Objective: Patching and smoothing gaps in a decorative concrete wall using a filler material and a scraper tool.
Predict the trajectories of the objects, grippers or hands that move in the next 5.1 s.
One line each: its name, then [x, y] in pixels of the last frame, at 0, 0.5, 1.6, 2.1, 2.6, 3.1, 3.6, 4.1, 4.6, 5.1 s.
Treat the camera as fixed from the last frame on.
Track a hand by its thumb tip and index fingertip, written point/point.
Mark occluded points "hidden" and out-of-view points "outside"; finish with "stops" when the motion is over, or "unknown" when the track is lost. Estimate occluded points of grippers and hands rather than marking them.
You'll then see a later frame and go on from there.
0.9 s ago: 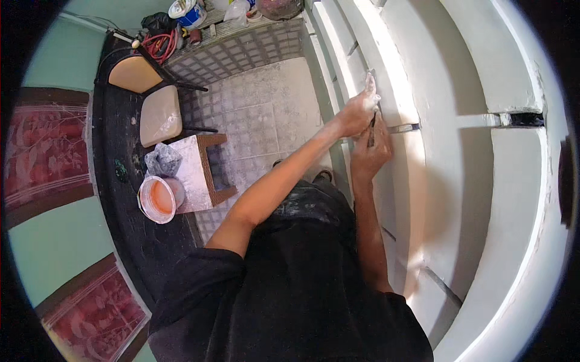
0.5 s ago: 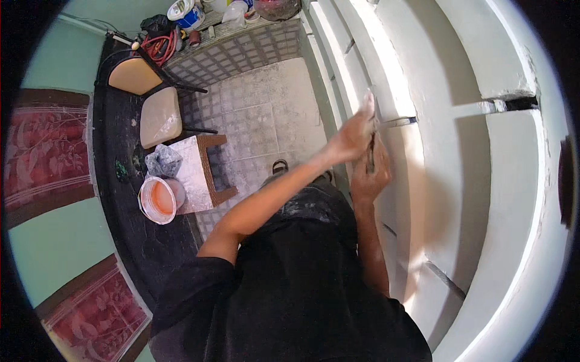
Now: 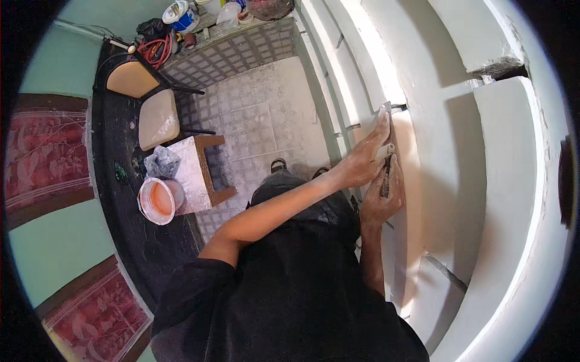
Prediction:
metal scraper with dark handle: [388, 149] [383, 130] [366, 78] [381, 121] [390, 150] [382, 151] [371, 146] [380, 151] [372, 153] [370, 155]
small white piece of sandpaper: [384, 151] [380, 131] [362, 74] [322, 76] [344, 31] [366, 65] [367, 84] [351, 75] [379, 85] [369, 85]
left hand: [385, 155]/[384, 113] [385, 131]/[380, 101] [362, 80]/[367, 62] [319, 73]/[324, 77] [344, 30]/[340, 30] [370, 63]/[368, 56] [367, 91]/[370, 88] [356, 76]/[354, 73] [374, 95]/[379, 84] [383, 98]/[384, 94]
right hand: [382, 170]/[393, 156] [379, 150]/[388, 137] [363, 95]/[371, 80] [379, 148]/[390, 130] [385, 178]/[397, 161] [379, 176]/[389, 160] [375, 174]/[383, 156] [378, 180]/[387, 164] [374, 182]/[382, 164] [374, 184]/[380, 166]

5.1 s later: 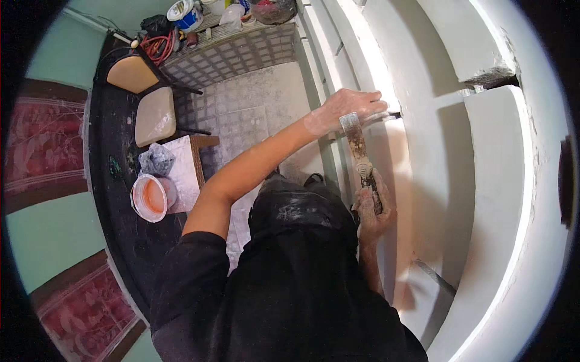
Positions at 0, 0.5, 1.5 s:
metal scraper with dark handle: [362, 162] [368, 155] [396, 159]
small white piece of sandpaper: [364, 94] [353, 94] [379, 115]
left hand: [377, 107]/[378, 103] [366, 104]/[361, 100] [380, 115]/[379, 112]
right hand: [364, 191]/[371, 173] [368, 183]/[376, 166] [390, 185]/[399, 169]

